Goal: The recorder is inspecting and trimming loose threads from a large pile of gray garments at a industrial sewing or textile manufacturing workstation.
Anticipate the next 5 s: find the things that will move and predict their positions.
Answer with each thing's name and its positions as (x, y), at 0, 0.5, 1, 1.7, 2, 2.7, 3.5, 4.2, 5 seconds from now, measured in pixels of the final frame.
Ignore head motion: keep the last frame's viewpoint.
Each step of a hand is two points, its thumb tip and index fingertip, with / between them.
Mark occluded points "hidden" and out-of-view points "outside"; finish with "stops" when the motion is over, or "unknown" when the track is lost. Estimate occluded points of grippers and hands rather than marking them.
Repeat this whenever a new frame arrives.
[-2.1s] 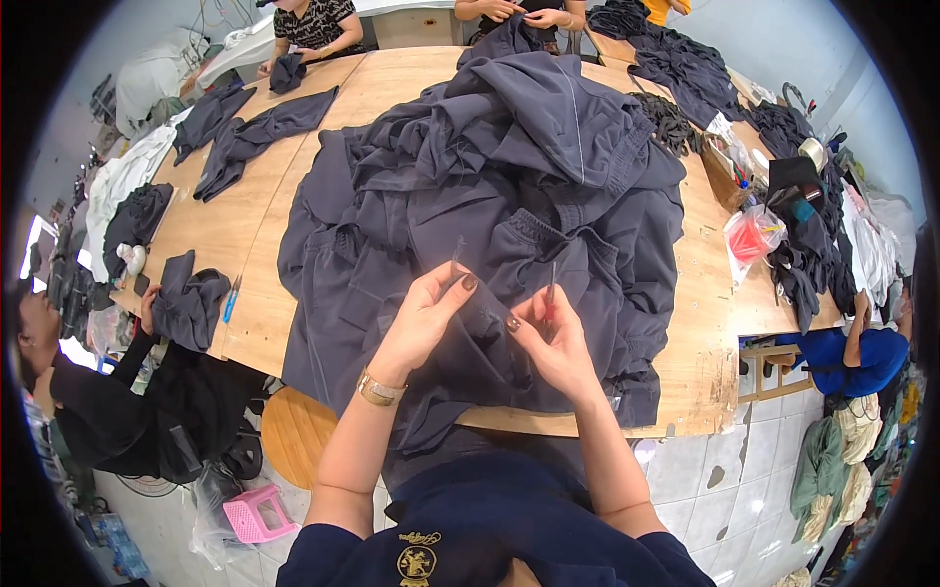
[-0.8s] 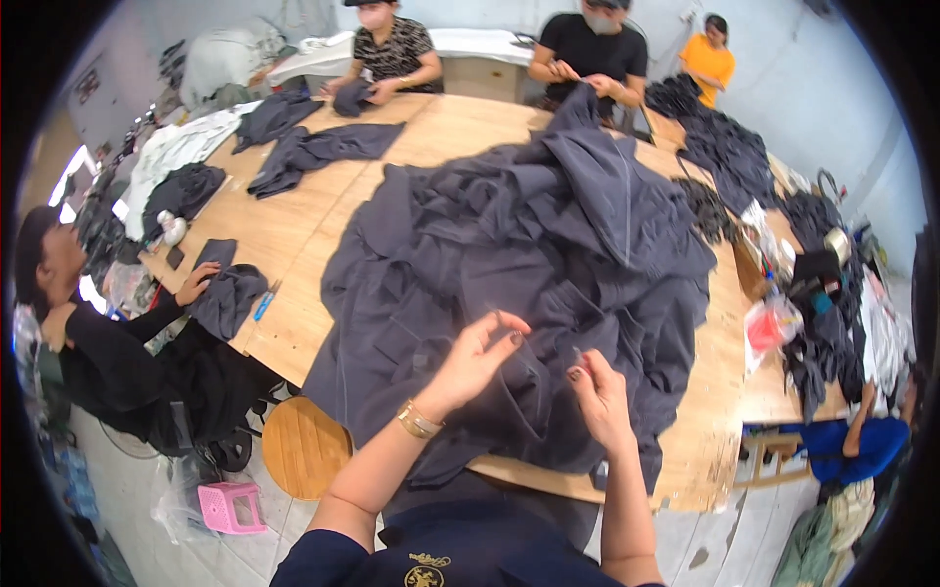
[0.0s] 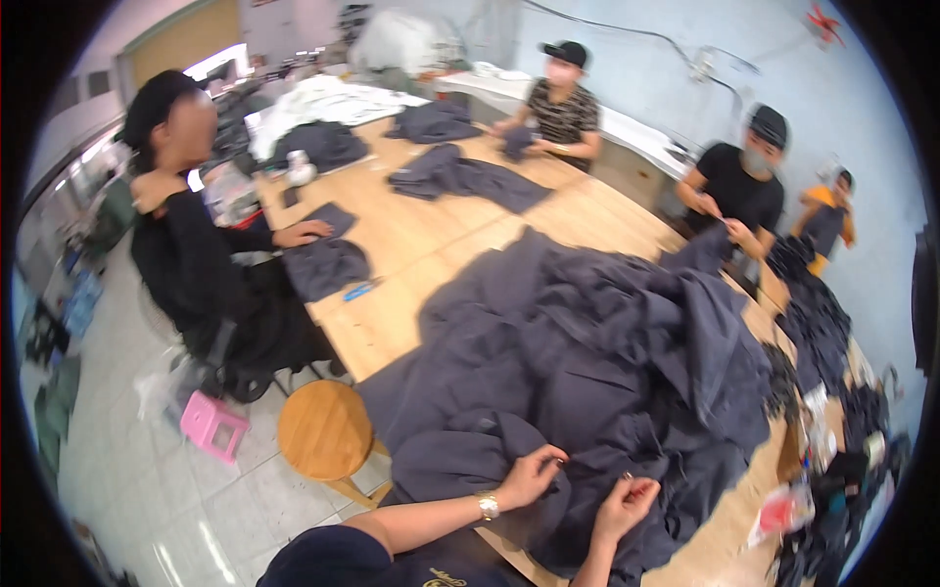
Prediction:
red thread snips: (632, 484) (638, 487) (632, 491) (628, 490) (629, 492) (629, 490) (626, 501) (582, 491) (562, 495)
gray garment: (470, 462) (467, 461) (463, 456) (474, 456) (475, 457) (482, 449) (468, 436) (471, 457) (474, 450)
left hand: (558, 461)/(563, 456) (559, 461)/(563, 455) (558, 464)/(562, 456) (556, 464)/(559, 457) (557, 463)/(560, 457) (501, 399)/(501, 377) (448, 328)/(446, 336) (539, 468)/(547, 470) (539, 466)/(543, 462)
right hand: (628, 475)/(631, 490) (630, 474)/(634, 484) (625, 477)/(626, 490) (621, 475)/(624, 491) (622, 475)/(625, 492) (621, 473)/(628, 488) (618, 485)/(626, 502) (561, 487)/(566, 485) (551, 497)/(561, 508)

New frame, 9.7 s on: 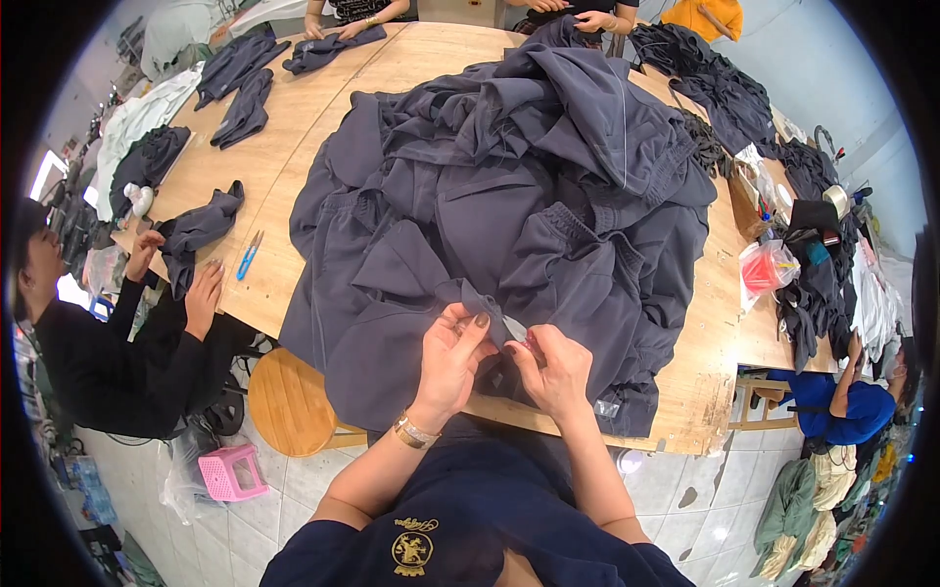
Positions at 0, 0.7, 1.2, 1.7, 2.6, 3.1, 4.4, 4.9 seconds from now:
red thread snips: (521, 335) (522, 336) (516, 335) (516, 332) (557, 311) (449, 304) (556, 302) (542, 309)
gray garment: (404, 335) (404, 335) (404, 335) (401, 335) (414, 336) (386, 349) (442, 351) (436, 351)
left hand: (478, 318)/(480, 309) (478, 319)/(481, 311) (479, 319)/(483, 314) (470, 313)/(476, 307) (389, 297)/(403, 286) (342, 330)/(349, 325) (479, 302)/(475, 305) (490, 332)/(496, 305)
right hand: (505, 344)/(529, 344) (507, 344)/(530, 346) (506, 346)/(529, 343) (505, 344)/(527, 340) (545, 313)/(544, 325) (432, 326)/(457, 315) (521, 324)/(537, 316) (500, 322)/(525, 322)

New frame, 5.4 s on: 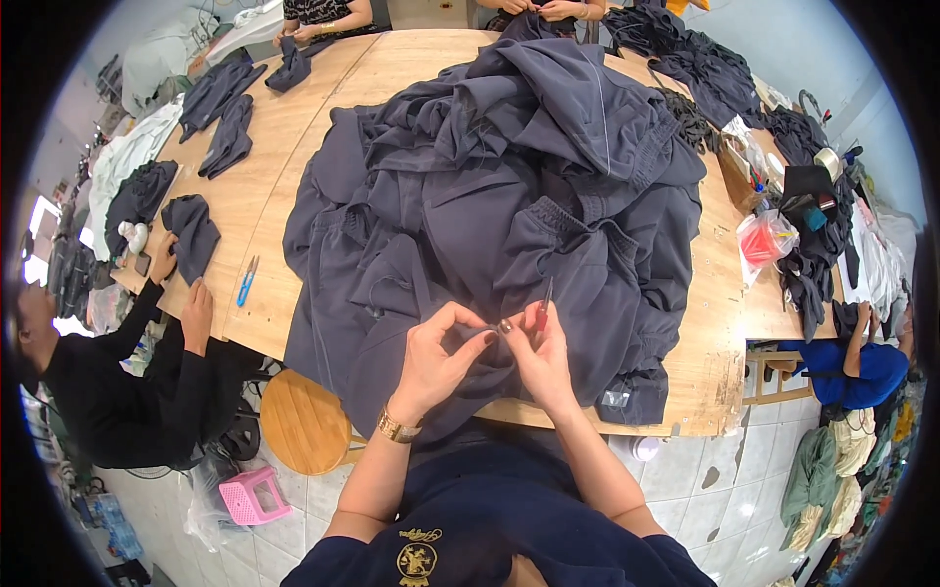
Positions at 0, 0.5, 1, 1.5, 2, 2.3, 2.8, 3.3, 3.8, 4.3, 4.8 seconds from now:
red thread snips: (542, 311) (527, 340) (512, 342) (507, 340) (519, 336) (513, 337) (513, 340) (516, 341) (515, 340) (520, 337) (561, 320)
gray garment: (426, 360) (413, 356) (405, 359) (405, 359) (404, 355) (405, 359) stops
left hand: (489, 336)/(478, 328) (484, 332)/(477, 321) (479, 330)/(468, 322) (479, 334)/(469, 331) (479, 331)/(471, 314) (479, 332)/(478, 318) (481, 336)/(481, 320) (486, 339)/(486, 321) (487, 339)/(484, 320) (489, 340)/(486, 322) (499, 352)/(496, 322)
right hand: (507, 323)/(528, 327) (513, 346)/(534, 351) (498, 357)/(526, 356) (491, 355)/(517, 355) (505, 348)/(530, 349) (506, 350)/(532, 346) (508, 353)/(531, 347) (512, 351)/(535, 349) (512, 352)/(534, 347) (512, 349)/(533, 345) (527, 348)/(553, 339)

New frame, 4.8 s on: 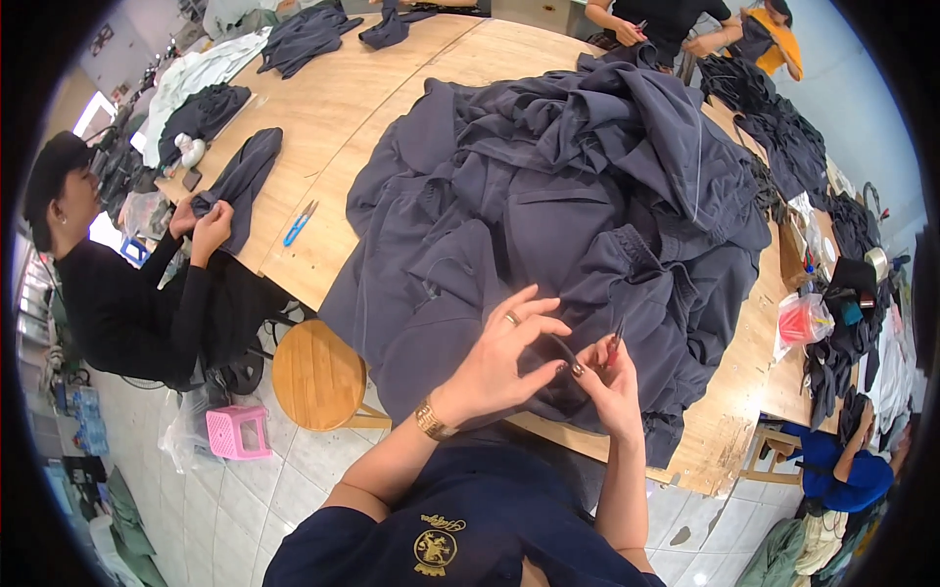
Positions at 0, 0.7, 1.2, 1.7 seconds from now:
red thread snips: (614, 346) (630, 359) (614, 352) hidden
gray garment: (448, 345) (462, 342) (413, 285) (458, 271)
left hand: (551, 361)/(557, 331) (469, 254)/(458, 242) (183, 167)/(201, 136) (416, 267)/(429, 228)
right hand: (575, 364)/(601, 362) (601, 365)/(621, 367) (587, 354)/(609, 355) (570, 355)/(595, 359)

